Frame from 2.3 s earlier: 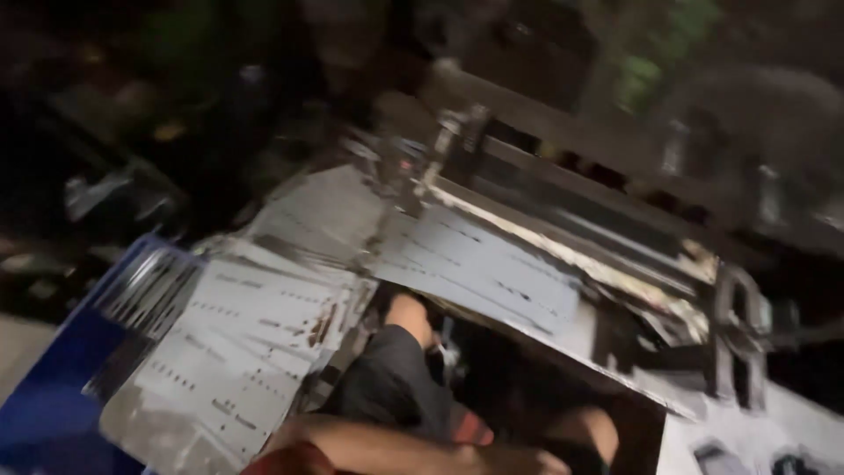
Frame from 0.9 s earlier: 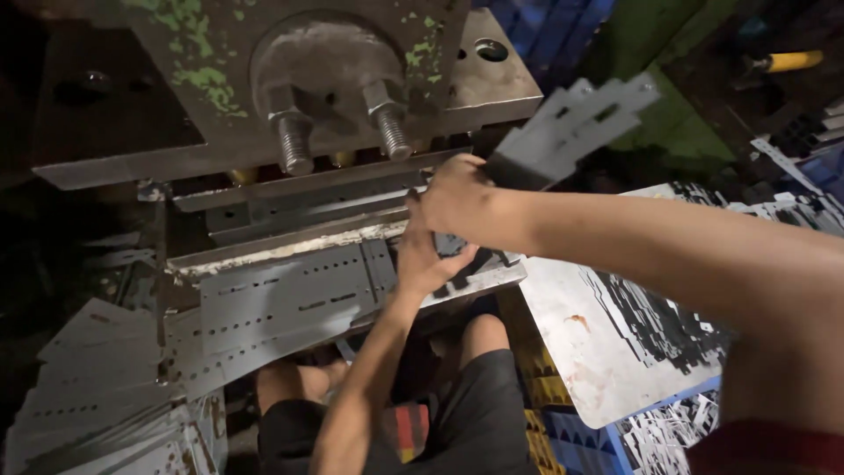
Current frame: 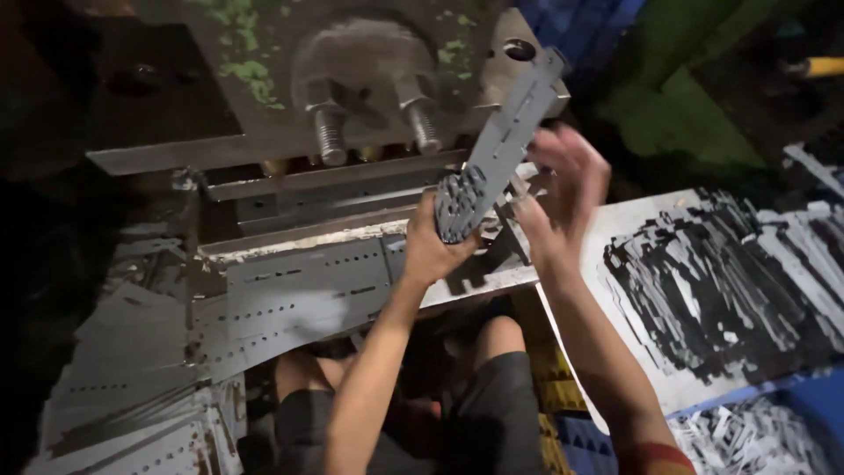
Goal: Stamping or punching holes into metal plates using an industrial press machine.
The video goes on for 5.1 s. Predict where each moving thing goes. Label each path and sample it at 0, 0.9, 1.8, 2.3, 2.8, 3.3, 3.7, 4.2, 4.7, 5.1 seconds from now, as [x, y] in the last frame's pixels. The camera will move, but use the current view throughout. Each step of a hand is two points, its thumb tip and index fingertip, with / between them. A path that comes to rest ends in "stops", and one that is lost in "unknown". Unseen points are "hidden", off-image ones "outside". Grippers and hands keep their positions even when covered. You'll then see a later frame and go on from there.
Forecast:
thick bundle of gray metal strips: [494, 148] [447, 214] [456, 214] [451, 214] [463, 215] [461, 219] [466, 219] [465, 213] [454, 218] [466, 220]
left hand: [480, 229]/[451, 193] [466, 262]/[444, 201] [464, 261]/[435, 194] [461, 252]/[442, 198] [468, 253]/[454, 202] [466, 257]/[449, 205] [475, 263]/[458, 205] [469, 259]/[461, 205] [468, 261]/[452, 208] [478, 265]/[459, 205]
right hand: [522, 205]/[562, 146] [440, 230]/[454, 181] [447, 233]/[449, 176] [451, 231]/[453, 179] [464, 237]/[463, 178] [469, 235]/[469, 188] [467, 246]/[467, 174] [453, 239]/[470, 163] [465, 249]/[468, 187] [479, 234]/[473, 185]

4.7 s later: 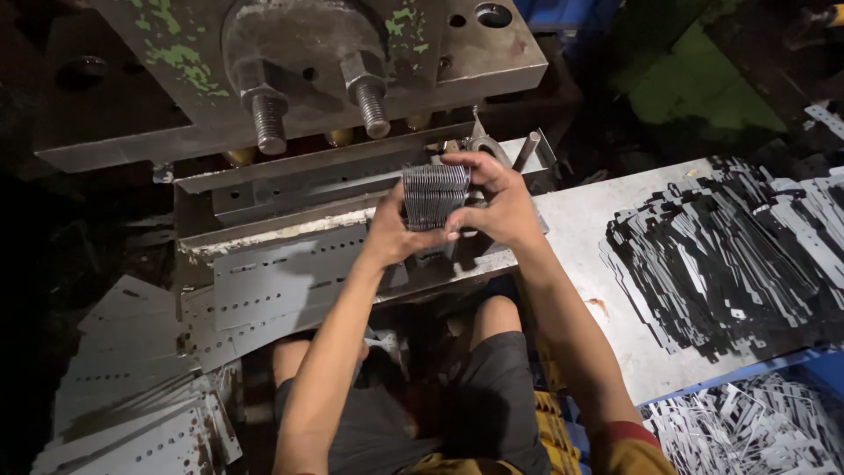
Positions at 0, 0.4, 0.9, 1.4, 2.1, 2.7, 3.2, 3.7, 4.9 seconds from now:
thick bundle of gray metal strips: [435, 195] [445, 196] [460, 199] [464, 198] [447, 207] [435, 213] [449, 219] [433, 222] [428, 218]
left hand: [452, 239]/[435, 185] [461, 242]/[442, 181] [466, 253]/[414, 168] [464, 258]/[432, 170] [453, 258]/[446, 197] [455, 260]/[453, 222] [452, 276]/[440, 207] [466, 236]/[462, 196] [455, 232]/[450, 194]
right hand: [445, 226]/[447, 162] [455, 210]/[449, 159] [432, 218]/[448, 159] [434, 211]/[457, 162] [426, 241]/[464, 152] [428, 265]/[443, 211] [417, 270]/[418, 248] [413, 272]/[423, 231] [494, 250]/[475, 233]

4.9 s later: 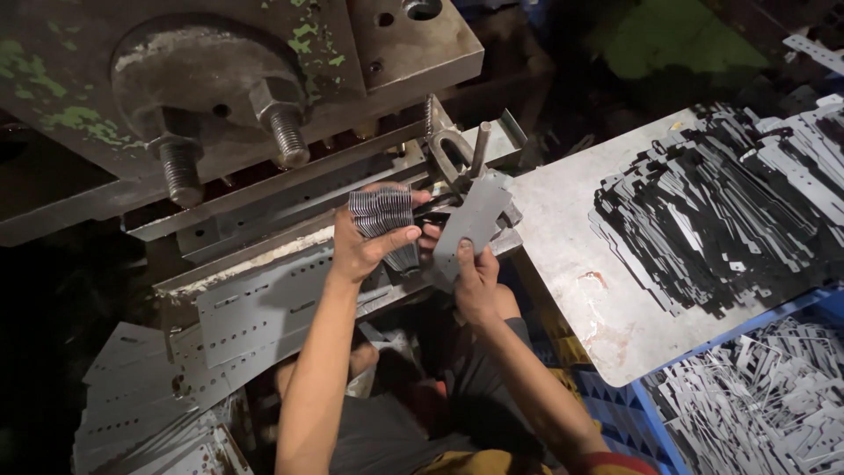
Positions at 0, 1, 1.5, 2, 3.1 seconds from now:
thick bundle of gray metal strips: [388, 222] [374, 245] [374, 234] [383, 218] [455, 274]
left hand: [417, 231]/[407, 193] [415, 233]/[403, 194] [418, 235]/[402, 182] [423, 225]/[411, 192] [455, 313]/[436, 265]
right hand: [464, 242]/[445, 227] [658, 373]/[667, 369] [391, 258]/[413, 212] [383, 266]/[418, 205] [414, 315]/[420, 284]

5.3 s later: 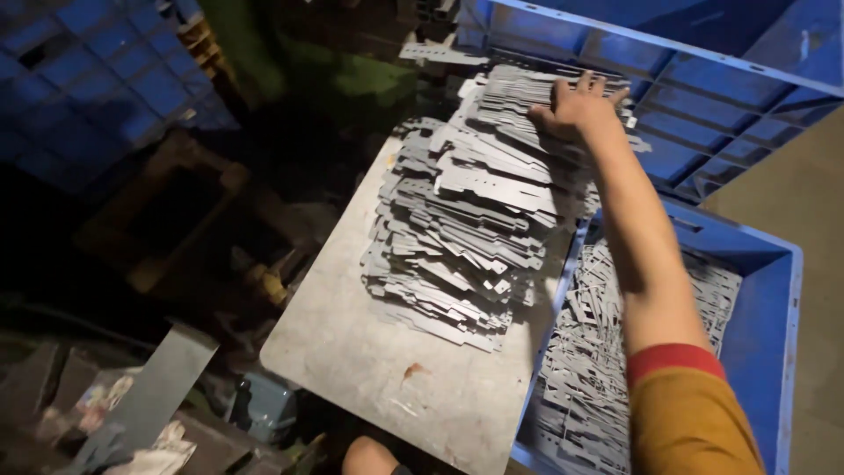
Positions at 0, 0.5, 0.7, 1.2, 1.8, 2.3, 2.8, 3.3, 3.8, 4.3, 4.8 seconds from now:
thick bundle of gray metal strips: [547, 99] [569, 126] stops
long sheet-metal tray: [152, 393] [152, 393] [152, 393] [223, 372] outside outside outside stops
right hand: [531, 110]/[560, 83] [285, 311]/[276, 288] [236, 314]/[238, 282] [241, 346]/[232, 337] [273, 319]/[256, 305] [431, 311]/[431, 309] [431, 357]/[427, 356] [425, 383]/[421, 376] [424, 408]/[420, 402] [386, 471]/[378, 464] outside

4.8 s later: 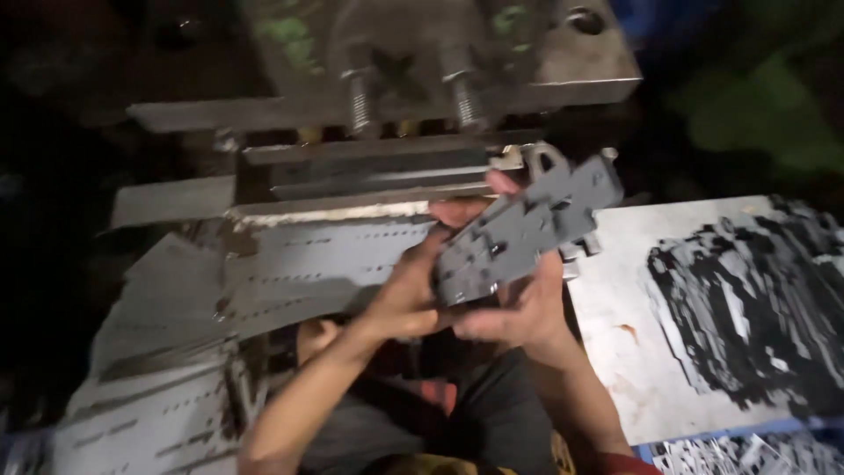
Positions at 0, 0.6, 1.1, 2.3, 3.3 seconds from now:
small bundle of gray metal strips: [521, 231] [515, 203] [510, 208] [504, 214] [538, 368]
left hand: [464, 313]/[461, 222] [511, 262]/[507, 190] [509, 272]/[495, 204] [497, 272]/[498, 215] [506, 379]/[527, 340]
right hand: [458, 326]/[491, 174] [485, 213]/[516, 151] [477, 216]/[493, 173] [468, 219]/[499, 180] [534, 389]/[548, 374]

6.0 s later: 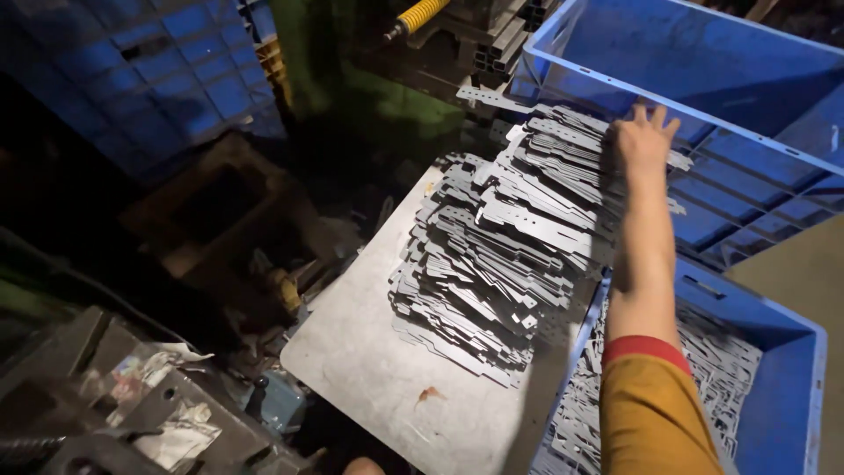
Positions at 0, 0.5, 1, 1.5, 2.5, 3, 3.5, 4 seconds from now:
right hand: [613, 132]/[613, 120] [336, 322]/[326, 309] [235, 319]/[224, 289] [250, 313]/[238, 301] outside outside outside outside

